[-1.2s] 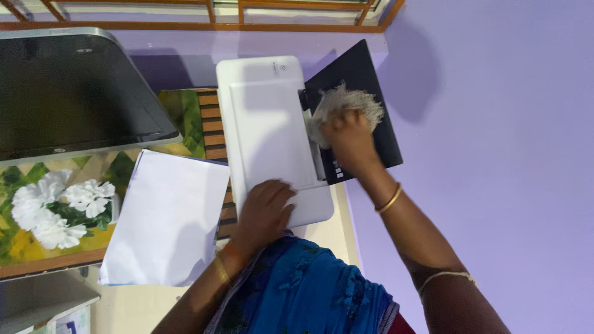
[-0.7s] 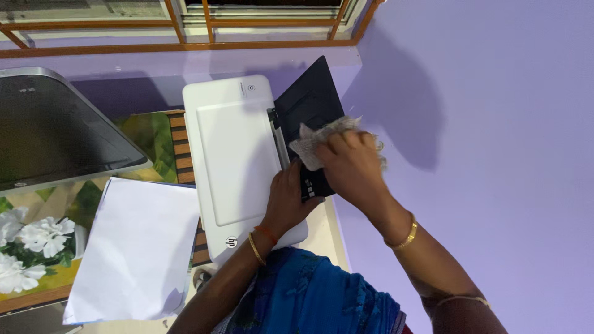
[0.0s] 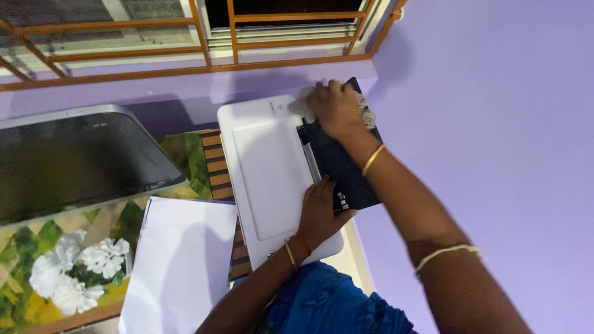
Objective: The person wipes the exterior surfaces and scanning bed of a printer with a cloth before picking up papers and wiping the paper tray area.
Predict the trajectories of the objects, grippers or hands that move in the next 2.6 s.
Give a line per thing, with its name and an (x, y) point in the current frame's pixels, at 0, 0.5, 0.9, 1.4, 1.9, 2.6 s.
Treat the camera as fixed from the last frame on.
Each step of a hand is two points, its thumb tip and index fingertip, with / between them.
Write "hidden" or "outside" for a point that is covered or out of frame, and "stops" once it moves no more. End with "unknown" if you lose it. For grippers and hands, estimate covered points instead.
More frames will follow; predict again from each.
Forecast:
frayed beige cloth: (334, 106) (373, 162) (379, 191) (360, 181) (369, 147) (346, 127)
left hand: (354, 212)/(333, 181) (351, 210)/(338, 181) (352, 207)/(337, 175) (352, 207)/(337, 171) (347, 208)/(335, 177) (338, 204)/(336, 189)
right hand: (316, 116)/(315, 107) (354, 174)/(346, 169) (389, 204)/(374, 196) (355, 204)/(349, 186) (381, 173)/(371, 152) (361, 147)/(359, 131)

